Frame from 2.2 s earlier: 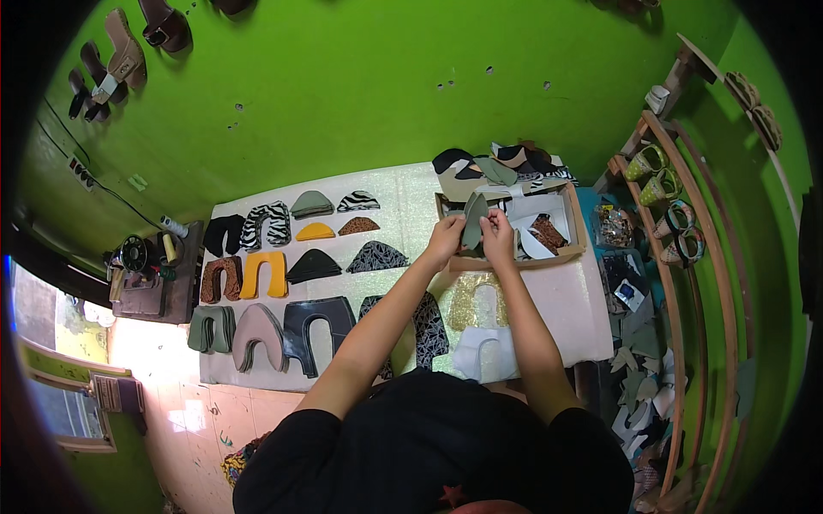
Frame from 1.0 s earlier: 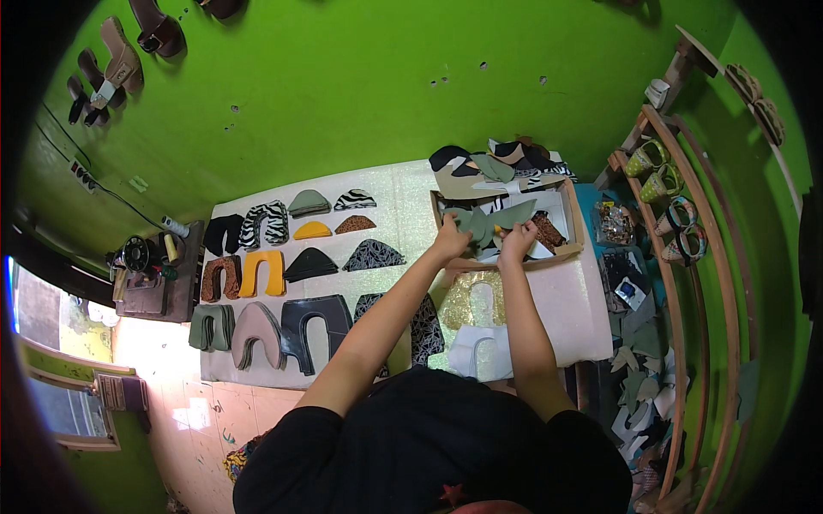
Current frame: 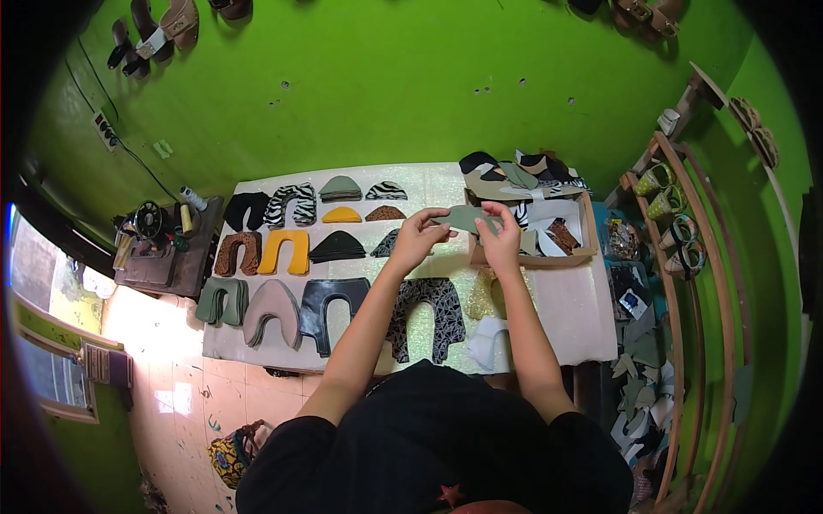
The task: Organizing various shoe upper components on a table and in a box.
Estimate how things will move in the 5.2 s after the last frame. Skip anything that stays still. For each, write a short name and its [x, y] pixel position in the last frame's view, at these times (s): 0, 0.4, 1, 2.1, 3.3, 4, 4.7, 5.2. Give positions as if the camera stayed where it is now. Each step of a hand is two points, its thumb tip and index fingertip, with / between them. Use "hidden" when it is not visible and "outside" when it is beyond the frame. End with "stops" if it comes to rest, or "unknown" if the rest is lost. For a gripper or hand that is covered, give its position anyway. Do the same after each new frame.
green half-moon upper pieces: [463, 218] [437, 218] [413, 215] [399, 217] [339, 184] stops
left hand: [446, 226]/[449, 213] [406, 217]/[418, 210] [386, 217]/[400, 210] [380, 219]/[389, 212] [327, 190]/[325, 189] [329, 195]/[330, 195] [373, 223]/[374, 215] [473, 265]/[482, 236]
right hand: [479, 219]/[482, 206] [458, 219]/[464, 217] [434, 214]/[438, 211] [423, 222]/[424, 222] [355, 183]/[357, 182] [358, 195]/[360, 192] [398, 257]/[398, 252] [494, 240]/[497, 234]

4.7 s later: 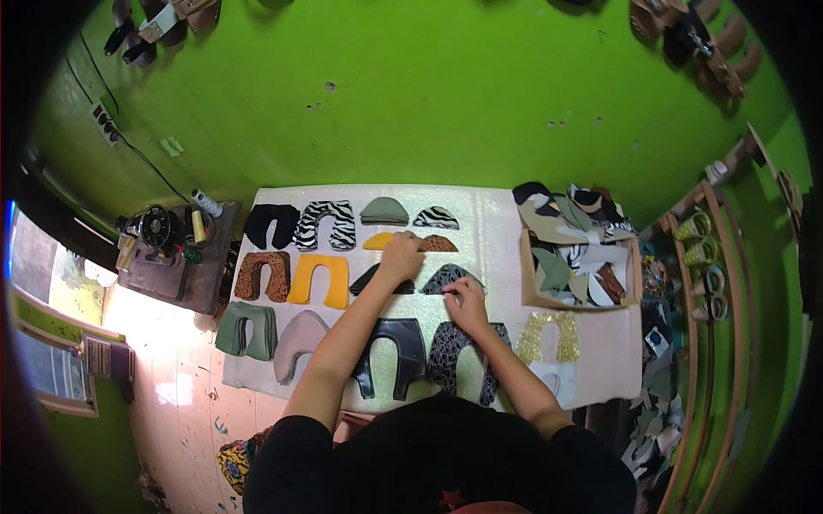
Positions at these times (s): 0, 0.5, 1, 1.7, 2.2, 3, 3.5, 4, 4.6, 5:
green half-moon upper pieces: [553, 270] [553, 270] [553, 270] [546, 263] [542, 262] [556, 269] [538, 281] [525, 293] [479, 299] [444, 287]
left hand: [422, 255]/[422, 245] [528, 310]/[540, 282] [534, 317]/[547, 290] [536, 322]/[551, 293] [535, 321]/[550, 293] [542, 305]/[545, 286] [516, 269]/[523, 274] [504, 285]/[515, 282] [468, 289]/[478, 290] [436, 279]/[443, 279]
right hand: [450, 295]/[450, 290] [550, 286]/[554, 280] [551, 276]/[560, 271] [545, 253]/[550, 252] [539, 263]/[550, 252] [556, 265]/[562, 263] [546, 272]/[549, 275] [531, 284]/[536, 285] [492, 290]/[501, 291] [464, 289]/[467, 290]

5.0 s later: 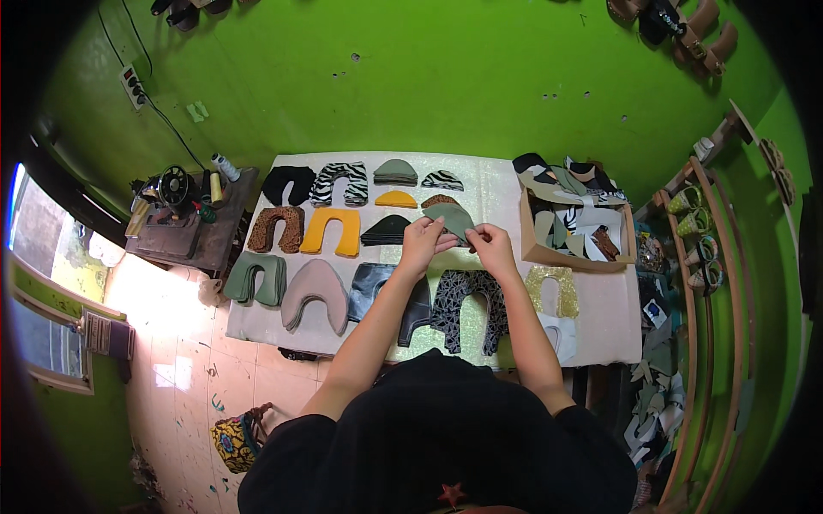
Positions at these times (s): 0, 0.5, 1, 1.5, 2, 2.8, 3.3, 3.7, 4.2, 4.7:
green half-moon upper pieces: [450, 221] [423, 195] [394, 169] stops
left hand: [442, 219]/[449, 221] [407, 203]/[406, 196] [377, 178]/[376, 174] [380, 171]/[383, 170] [380, 174]/[382, 173] [389, 196]/[387, 183] [470, 240]/[473, 225] [535, 267]/[545, 244] stops
right hand: [467, 231]/[470, 235] [444, 202]/[447, 205] [414, 170]/[417, 169] [412, 174]/[414, 173] [413, 175]/[415, 176] [427, 204]/[427, 196] [511, 220]/[510, 216] [566, 244]/[568, 242] [548, 248]/[558, 238] [555, 241]/[557, 239]

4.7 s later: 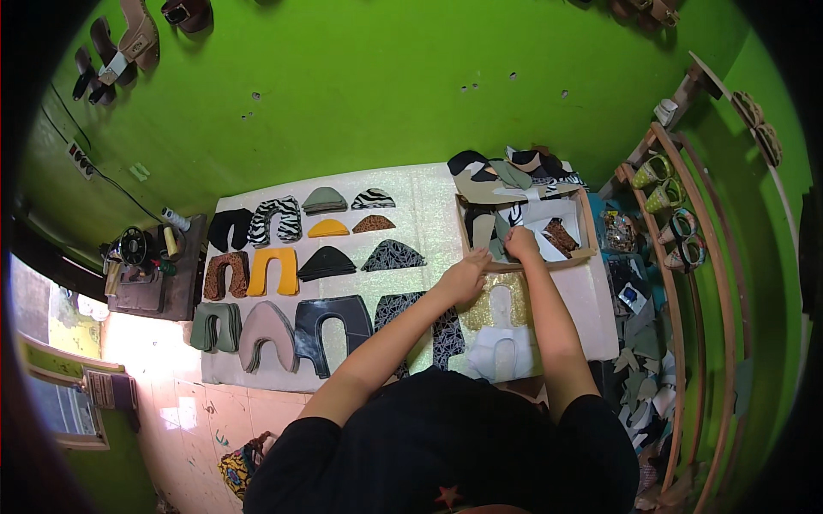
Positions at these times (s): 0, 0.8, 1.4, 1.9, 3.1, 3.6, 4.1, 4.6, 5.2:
green half-moon upper pieces: [502, 234] [490, 234] [440, 247] [437, 262] [409, 271] [366, 285] [349, 279] [338, 236] [325, 197]
left hand: [481, 280]/[488, 253] [485, 266]/[485, 248] [452, 251]/[450, 248] [447, 263]/[446, 253] [408, 260]/[430, 253] [365, 273]/[382, 265] [336, 268]/[352, 265] [327, 240]/[328, 232] [312, 202]/[315, 198]
right hand: [507, 241]/[509, 238] [507, 241]/[507, 236] [463, 271]/[469, 262] [481, 249]/[482, 239] [438, 292]/[423, 286] [399, 294]/[385, 293] [368, 281]/[371, 282] [356, 226]/[361, 225] [342, 196]/[343, 194]

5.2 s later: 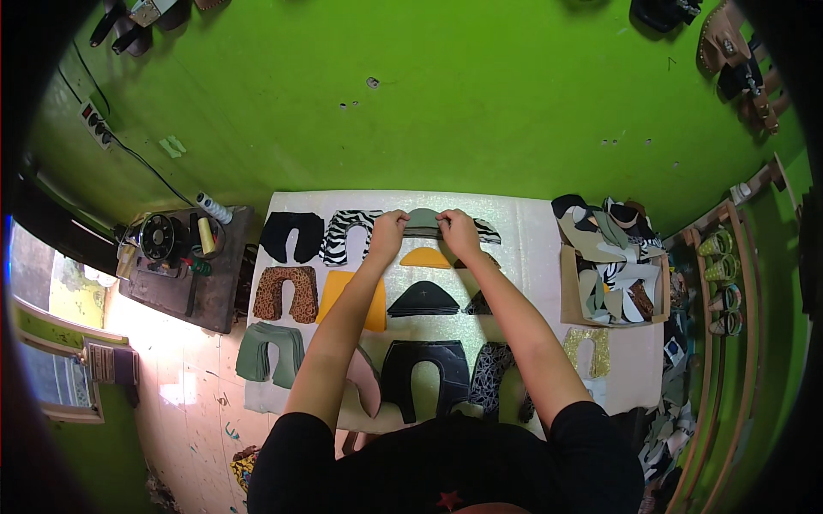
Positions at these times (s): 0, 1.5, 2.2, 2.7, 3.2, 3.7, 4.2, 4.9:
green piece with beige backing: [611, 229] [611, 229] [611, 229] [611, 229] [611, 229] [604, 224] [597, 224] [602, 273]
left hand: [404, 221]/[407, 216] [513, 304]/[511, 279] [571, 343]/[583, 313] [573, 346]/[586, 316] [581, 340]/[586, 317] [593, 293]/[593, 266] [590, 294]/[585, 269] [597, 300]/[594, 276]
right hand: [442, 221]/[442, 218] [526, 287]/[534, 265] [584, 289]/[587, 282] [561, 298]/[566, 291] [580, 291]/[578, 291] [609, 233]/[612, 228] [601, 227]/[604, 224] [600, 284]/[603, 282]

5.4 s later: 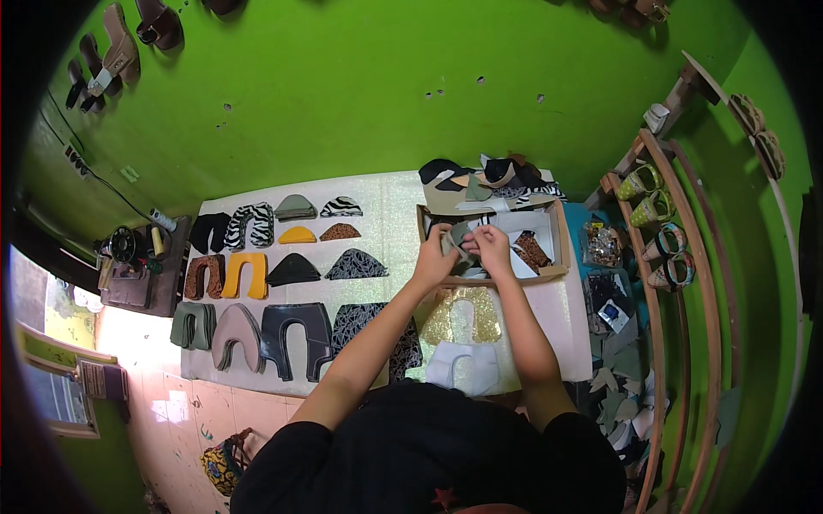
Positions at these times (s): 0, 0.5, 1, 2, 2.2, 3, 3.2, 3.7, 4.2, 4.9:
green piece with beige backing: [458, 240] [462, 243] [480, 244] hidden hidden hidden hidden hidden hidden hidden
green half-moon upper pieces: hidden hidden [449, 250] [430, 253] [428, 252] [425, 261] [423, 262] [419, 264] [388, 271] [319, 285]
left hand: [453, 249]/[448, 226] [441, 247]/[438, 210] [421, 250]/[434, 229] [434, 255]/[418, 239] [432, 257]/[436, 246] [413, 254]/[440, 250] [412, 253]/[440, 249] [411, 252]/[437, 257] [377, 268]/[401, 257] [306, 281]/[319, 276]
right hand: [474, 229]/[470, 233] [468, 238]/[468, 234] [491, 249]/[500, 236] [466, 242]/[472, 238] [445, 269]/[446, 264] [450, 279]/[441, 276] [449, 278]/[439, 275] [441, 284]/[433, 282] [399, 283]/[405, 265] [335, 281]/[325, 272]

